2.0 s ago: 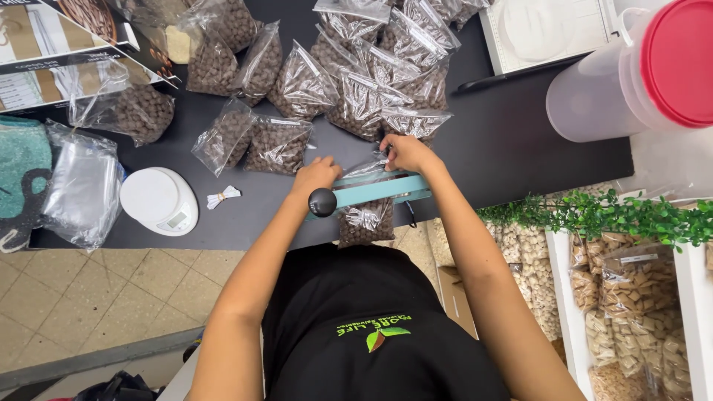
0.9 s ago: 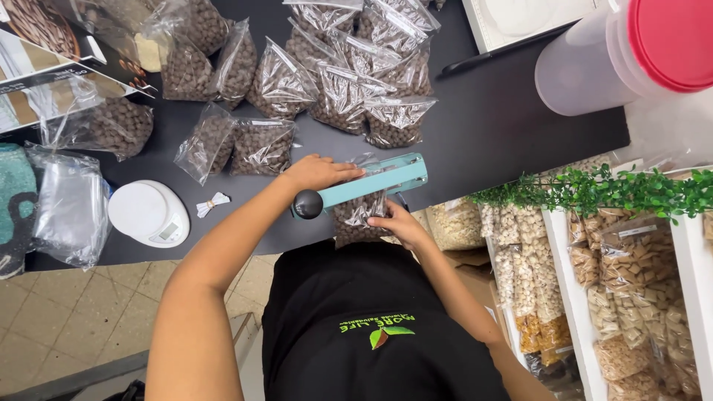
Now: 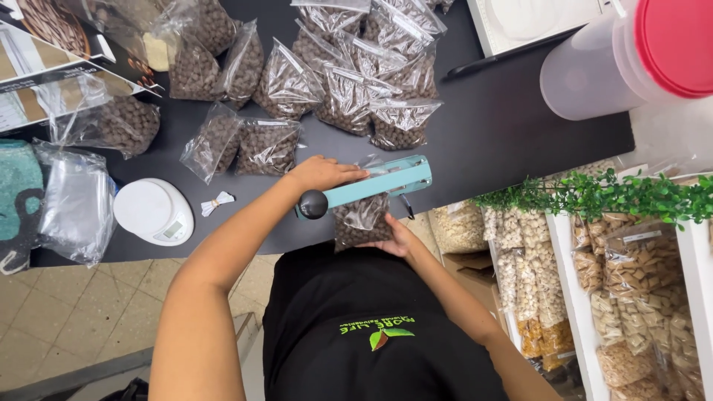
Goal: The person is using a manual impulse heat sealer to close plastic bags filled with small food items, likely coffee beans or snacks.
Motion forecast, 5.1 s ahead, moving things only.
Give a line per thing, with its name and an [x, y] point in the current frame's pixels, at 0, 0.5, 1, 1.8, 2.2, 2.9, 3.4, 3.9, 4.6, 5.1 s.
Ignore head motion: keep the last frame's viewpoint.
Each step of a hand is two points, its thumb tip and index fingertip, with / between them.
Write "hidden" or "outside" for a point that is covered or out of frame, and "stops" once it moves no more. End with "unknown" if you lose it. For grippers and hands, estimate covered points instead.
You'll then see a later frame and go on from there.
teal heat sealer with black knob: [369, 187] [369, 187] [369, 187] [369, 187] [369, 187] [369, 187] [369, 187] [369, 187] [369, 187] [351, 186]
left hand: [342, 179]/[366, 172] [343, 179]/[365, 173] [346, 181]/[364, 174] [338, 181]/[367, 175] [333, 179]/[369, 171] [327, 178]/[366, 172] [357, 174]/[368, 167] [355, 172]/[365, 168] [351, 172]/[361, 165] [349, 170]/[355, 173]
right hand: [388, 208]/[359, 211] [365, 230]/[362, 207] [376, 219]/[377, 205] [375, 163]/[376, 149] [380, 164]/[376, 148] [382, 164]/[378, 148] [381, 157]/[377, 147] [362, 156]/[360, 157] [375, 163]/[378, 156] [335, 161]/[332, 148]

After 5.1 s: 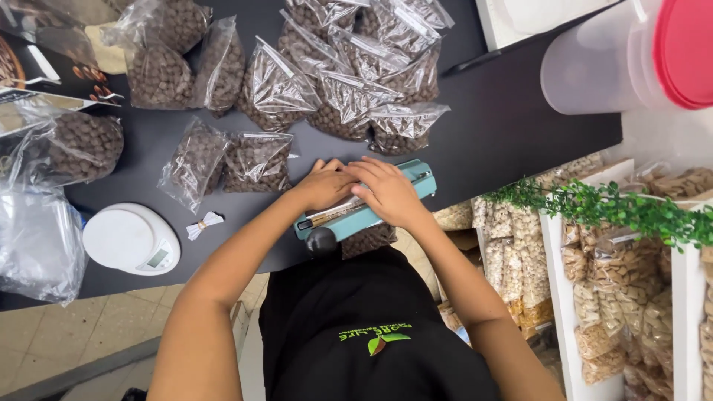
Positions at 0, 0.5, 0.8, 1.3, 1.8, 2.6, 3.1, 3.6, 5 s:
clear bag of brown cereal balls: [368, 238] [366, 236] [366, 236] [365, 236] [364, 235] [367, 233] [370, 228] [372, 225] [202, 302]
left hand: [358, 185]/[361, 183] [355, 181]/[358, 183] [355, 181]/[358, 182] [356, 180]/[360, 181] [357, 180]/[359, 181] [360, 181]/[366, 177] [365, 183]/[367, 171] [312, 219]/[316, 206] [181, 323]/[170, 314]
right hand: [351, 188]/[345, 170] [355, 183]/[341, 165] [358, 182]/[345, 166] [358, 183]/[345, 167] [358, 182]/[346, 164] [384, 168]/[375, 168] [377, 231]/[379, 206] [382, 230]/[378, 217] [227, 285]/[221, 284]

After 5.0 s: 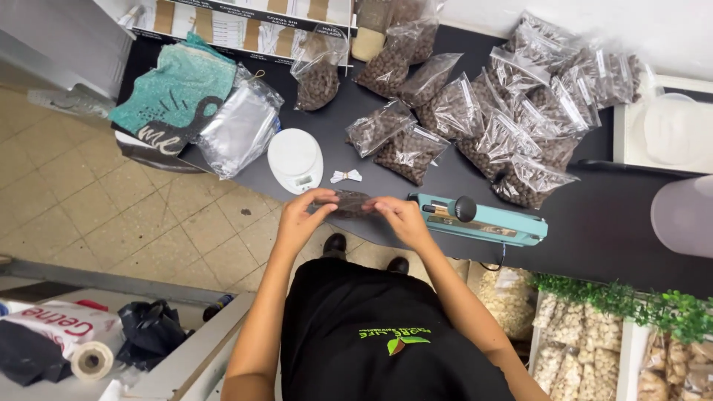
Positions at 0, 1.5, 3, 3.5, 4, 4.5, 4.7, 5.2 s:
bundle of white paper labels: [346, 176] [346, 169] [359, 176] [360, 175] [363, 175] [360, 171] [357, 169] [347, 161]
left hand: [338, 206]/[337, 194] [341, 198]/[344, 194] [346, 176]/[348, 173] [347, 176]/[350, 175] [350, 176]/[350, 175] [352, 176]/[350, 172] [356, 167]/[352, 163] [330, 186]/[333, 177]
right hand: [374, 202]/[366, 202] [355, 172]/[360, 169] [367, 174]/[371, 177] [368, 177]/[369, 175] [376, 177]/[380, 180] [385, 171]/[385, 170] [386, 170]/[386, 168] [382, 179]/[382, 181]

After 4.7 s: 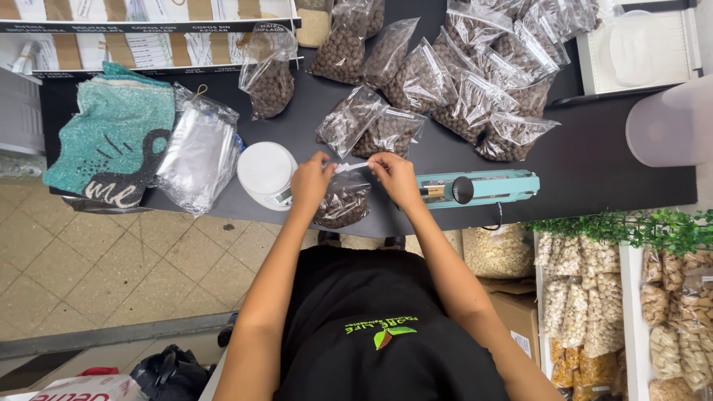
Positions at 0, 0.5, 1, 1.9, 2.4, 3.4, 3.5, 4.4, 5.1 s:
single white paper label strip: [356, 166] [352, 170] [353, 160] [343, 183] hidden hidden hidden hidden [342, 187]
left hand: [336, 167]/[330, 163] [317, 200]/[318, 189] [320, 206]/[322, 203] [327, 196]/[330, 194] [323, 187]/[328, 181] [323, 181]/[329, 174] [322, 181]/[329, 175] [328, 179]/[335, 174] [316, 190]/[316, 177]
right hand: [369, 163]/[369, 161] [365, 170]/[366, 171] [368, 164]/[362, 168] [359, 183]/[358, 181] [340, 183]/[346, 182] [350, 192]/[341, 188] [350, 191]/[342, 188] [349, 196]/[336, 192] [363, 181]/[360, 175]

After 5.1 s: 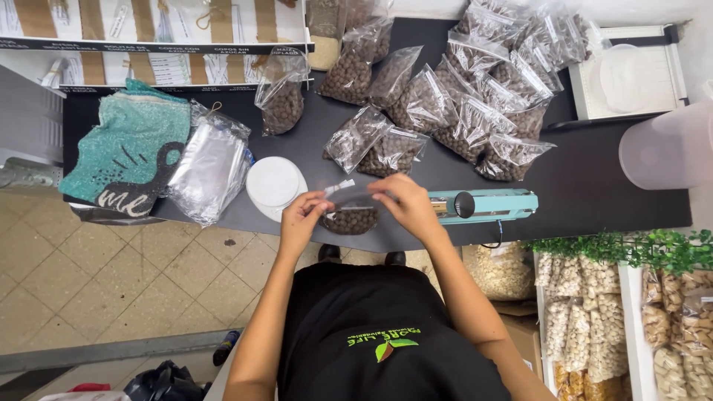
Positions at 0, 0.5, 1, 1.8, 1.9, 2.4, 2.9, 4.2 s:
left hand: [326, 204]/[326, 192] [317, 198]/[306, 182] [330, 211]/[325, 194] [343, 213]/[346, 196] [349, 210]/[350, 201] [349, 206]/[350, 205] [353, 207]/[355, 205] [359, 209]/[358, 209]
right hand: [373, 196]/[370, 190] [380, 199]/[390, 179] [369, 202]/[370, 192] [375, 202]/[371, 200] [375, 203]/[371, 201] [369, 205]/[369, 203] stops

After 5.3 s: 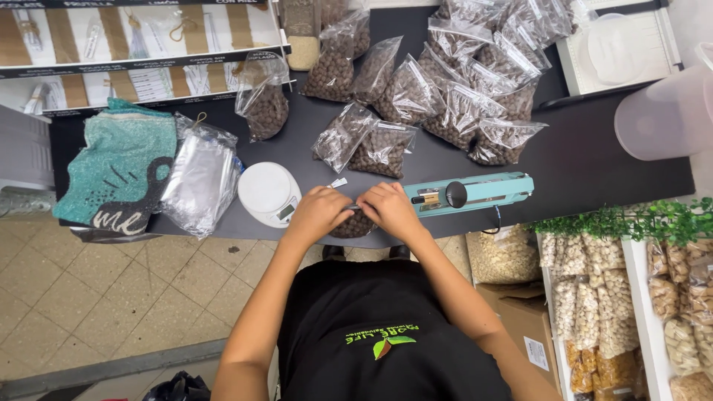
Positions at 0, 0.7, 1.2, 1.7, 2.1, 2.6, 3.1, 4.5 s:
clear bag of brown cereal balls: [353, 223] [365, 228] [375, 252] [401, 249] [417, 249] [439, 240] [453, 238] [429, 245]
single white paper label strip: hidden [369, 210] [369, 232] [397, 230] [408, 231] [434, 217] [447, 214] [416, 224]
left hand: [350, 212]/[351, 203] [360, 212]/[360, 215] [391, 226]/[399, 208] [423, 215]/[428, 211] [435, 220]/[437, 214] [425, 222]/[427, 209] [448, 208]/[452, 204] [428, 215]/[427, 214]
right hand: [360, 205]/[361, 204] [375, 244]/[367, 207] [386, 265]/[377, 243] [406, 265]/[397, 246] [420, 263]/[410, 240] [442, 249]/[434, 233] [453, 245]/[445, 229] [434, 252]/[423, 240]

